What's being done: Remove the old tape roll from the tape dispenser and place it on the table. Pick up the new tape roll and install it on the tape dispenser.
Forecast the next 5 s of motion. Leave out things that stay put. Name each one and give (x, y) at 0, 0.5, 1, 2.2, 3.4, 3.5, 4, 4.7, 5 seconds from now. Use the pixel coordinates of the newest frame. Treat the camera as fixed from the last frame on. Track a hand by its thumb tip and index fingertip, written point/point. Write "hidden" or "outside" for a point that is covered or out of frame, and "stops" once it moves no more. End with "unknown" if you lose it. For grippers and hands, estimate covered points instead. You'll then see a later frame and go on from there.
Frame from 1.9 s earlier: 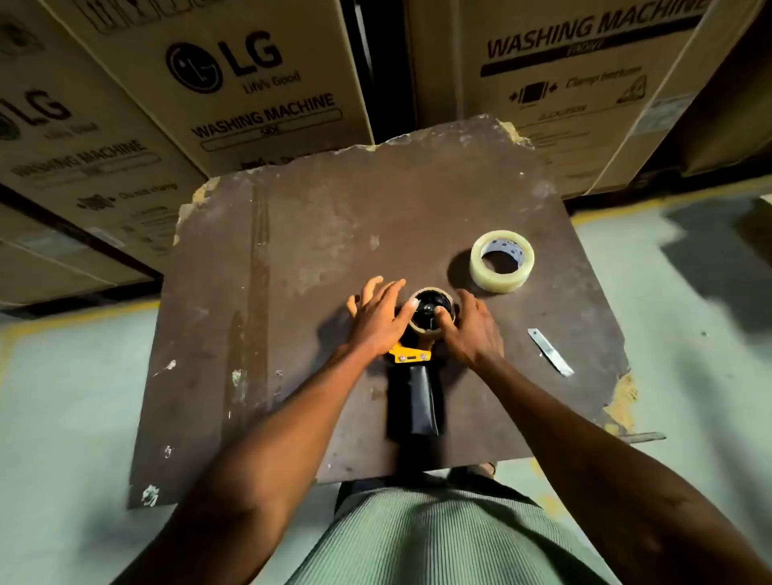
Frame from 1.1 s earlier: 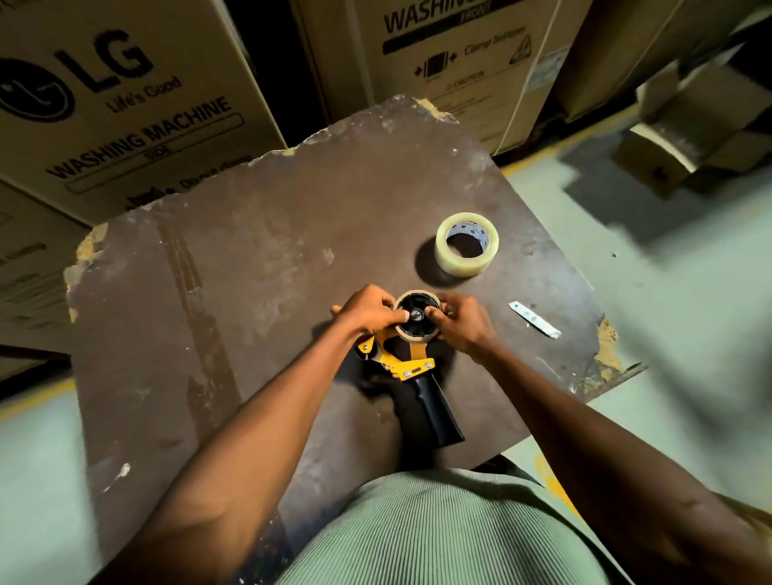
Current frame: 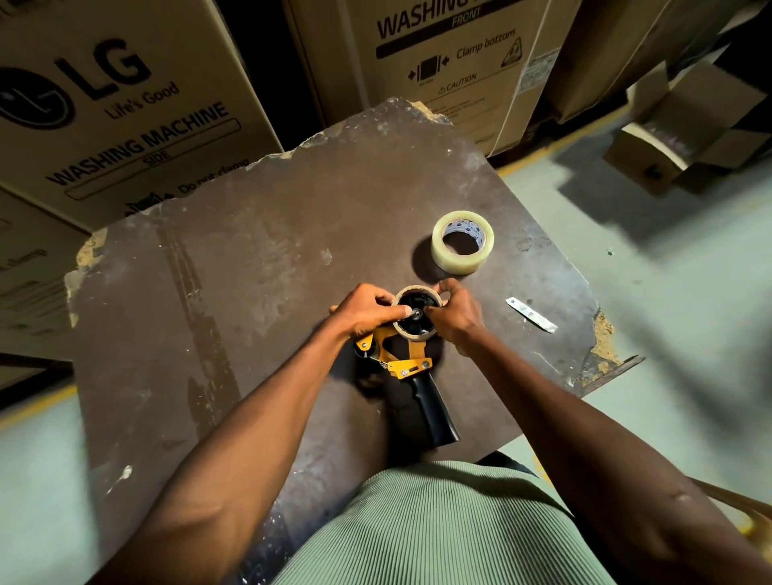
yellow and black tape dispenser: (407, 364) (406, 363) (410, 364) (411, 363) (410, 362) (410, 362) (410, 362) (412, 355) (413, 322)
empty cardboard tape core: (417, 312) (413, 310) (415, 312) (459, 307) (568, 346) stops
left hand: (412, 310)/(401, 317) (402, 332)/(409, 300) (407, 342)/(408, 287) (416, 338)/(398, 282) (395, 322)/(385, 294) (389, 323)/(380, 298) (373, 384)/(373, 374) (353, 374)/(355, 369) (347, 329)/(357, 352)
right hand: (429, 311)/(431, 296) (426, 334)/(420, 297) (425, 342)/(423, 289) (466, 336)/(475, 291) (527, 368)/(548, 336) (496, 364)/(515, 329) (404, 392)/(439, 348) (407, 392)/(406, 396) (401, 371)/(403, 374)

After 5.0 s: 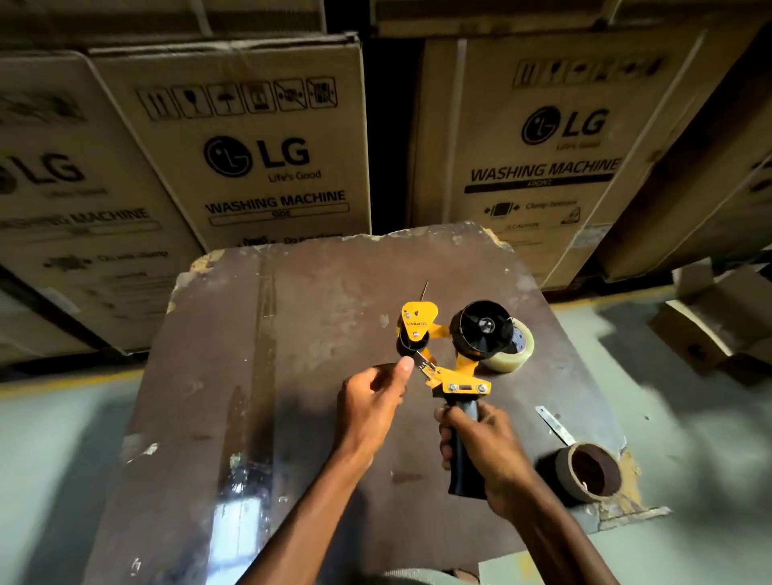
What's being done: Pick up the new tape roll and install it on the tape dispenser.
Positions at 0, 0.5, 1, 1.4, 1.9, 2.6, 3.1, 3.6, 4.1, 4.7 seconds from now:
yellow and black tape dispenser: (456, 380) (474, 345) (472, 344) (471, 343) (428, 405) (425, 439) (431, 440) stops
full roll of clear tape: (511, 345) (511, 345) (511, 345) (511, 345) (511, 345) (511, 345) (511, 345) (506, 337) (513, 333) (500, 375)
left hand: (410, 359)/(406, 387) (442, 321)/(448, 327) (423, 329)/(441, 335) (433, 346)/(427, 335) (402, 396)/(396, 374) (386, 429)/(384, 406) (458, 383)/(444, 364) (485, 339)/(477, 335) (490, 341)/(483, 323) (496, 364)/(486, 328)
right hand: (438, 415)/(439, 420) (455, 381)/(461, 388) (452, 379)/(458, 384) (455, 378)/(459, 382) (425, 436)/(425, 441) (419, 459)/(434, 482) (503, 391)/(524, 380) (506, 365)/(516, 309) (506, 358)/(518, 308) (509, 402)/(510, 347)

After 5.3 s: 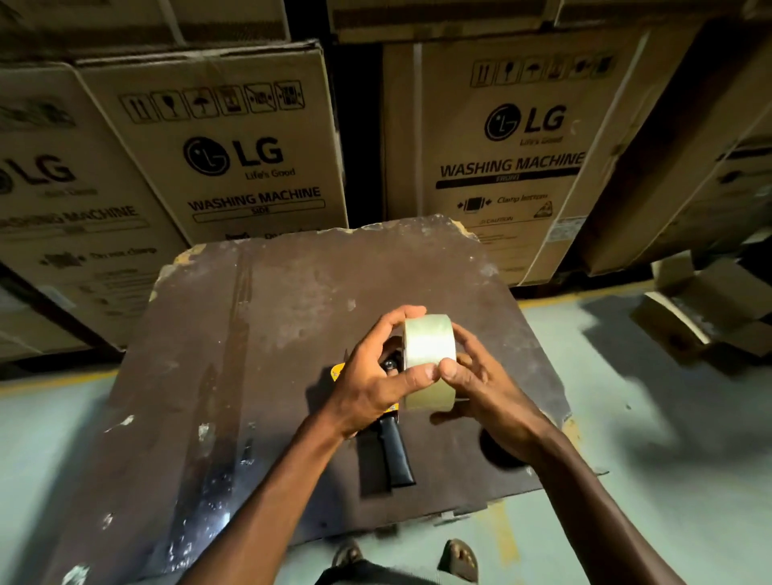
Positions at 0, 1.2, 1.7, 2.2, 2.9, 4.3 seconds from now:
full roll of clear tape: (429, 361) (468, 348) (471, 348) (462, 353) (435, 363) (385, 359)
left hand: (437, 369)/(423, 312) (479, 319)/(473, 296) (469, 312)/(473, 302) (444, 308)/(448, 301) (362, 331)/(372, 327) (350, 385)/(354, 376)
right hand: (438, 369)/(436, 319) (466, 391)/(471, 296) (468, 383)/(467, 290) (455, 362)/(464, 291) (445, 402)/(428, 315) (389, 392)/(381, 326)

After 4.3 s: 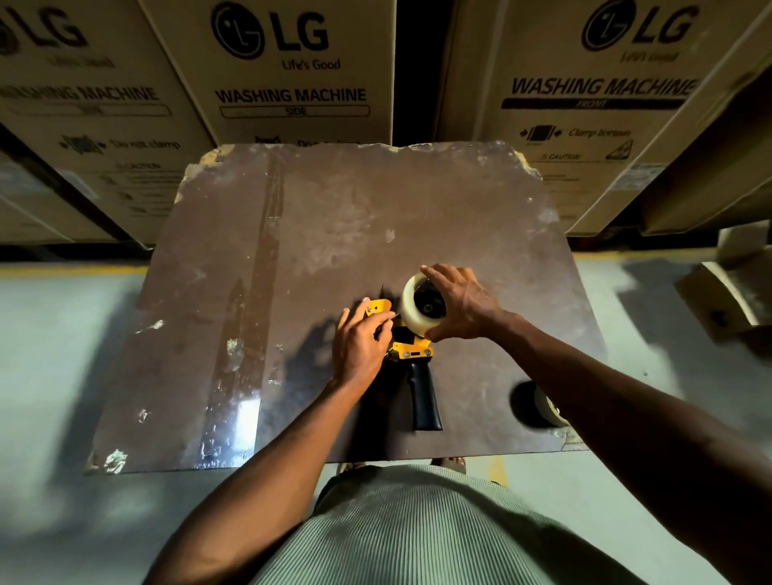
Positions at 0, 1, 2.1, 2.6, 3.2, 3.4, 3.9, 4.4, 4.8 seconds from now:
full roll of clear tape: (426, 303) (433, 303) (433, 302) (432, 300) (429, 317) stops
left hand: (385, 324)/(389, 315) (418, 306)/(407, 279) (406, 310)/(407, 281) (408, 303)/(413, 278) (406, 322)/(410, 298) (405, 321)/(409, 296) (405, 324)/(406, 296) (394, 348)/(390, 326) (392, 335)/(387, 337)
right hand: (426, 338)/(426, 265) (450, 294)/(452, 289) (453, 306)/(448, 294) (450, 296)/(442, 284) (452, 317)/(444, 304) (450, 316)/(444, 304) (447, 316)/(446, 309) (447, 322)/(449, 318) (449, 323)/(452, 322)

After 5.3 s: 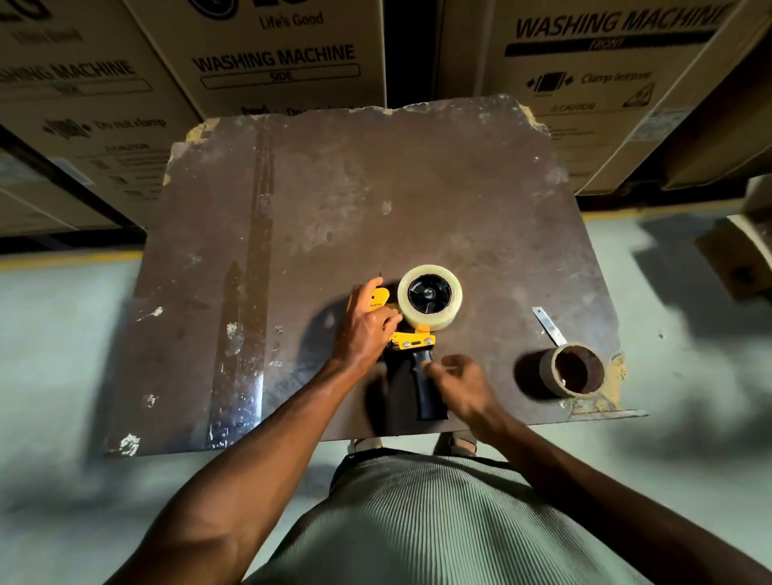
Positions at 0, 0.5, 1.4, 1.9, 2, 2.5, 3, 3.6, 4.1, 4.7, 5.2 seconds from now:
left hand: (395, 321)/(394, 321) (394, 326)/(393, 329) (362, 351)/(362, 357) (344, 318)/(348, 319) (344, 314)/(350, 314) (357, 303)/(364, 299) (358, 301)/(361, 311) (379, 307)/(372, 315) (378, 306)/(370, 319) (374, 305)/(367, 313) (375, 305)/(369, 312)
right hand: (421, 364)/(430, 374) (409, 371)/(410, 377) (420, 363)/(423, 372) (423, 369)/(426, 377) (421, 368)/(423, 379) (418, 370)/(420, 376) (417, 375)/(422, 378) (418, 368)/(420, 379) (395, 362)/(393, 343) (388, 347)/(391, 344) (407, 337)/(416, 323)

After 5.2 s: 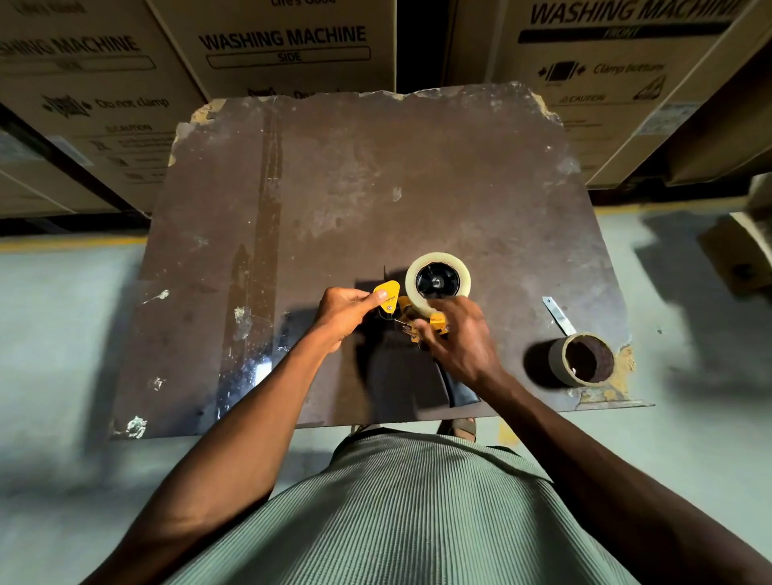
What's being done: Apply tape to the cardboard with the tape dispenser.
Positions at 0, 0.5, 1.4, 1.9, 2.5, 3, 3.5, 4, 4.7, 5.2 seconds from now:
yellow and black tape dispenser: (429, 323) (428, 329) (443, 387) (440, 395) (440, 401) (440, 409) (451, 406) (476, 427) (512, 463) (516, 463)
full roll of clear tape: (438, 282) (439, 284) (454, 331) (448, 343) (443, 365) (428, 369) (435, 381) (459, 403) (503, 449) (519, 440)
left hand: (387, 291)/(380, 298) (388, 291)/(381, 299) (381, 349)/(374, 348) (378, 348)/(380, 348) (373, 380)/(386, 352) (386, 399)/(388, 371) (408, 428)/(399, 355) (413, 422)/(404, 357) (420, 436)/(445, 382) (426, 454)/(479, 405)
right hand: (420, 323)/(428, 310) (424, 355)/(429, 364) (455, 410)/(458, 411) (451, 412)/(461, 424) (457, 423)/(464, 417) (459, 432)/(458, 431) (468, 435)/(468, 426) (486, 459)/(485, 445) (522, 496)/(530, 501) (534, 507)/(525, 486)

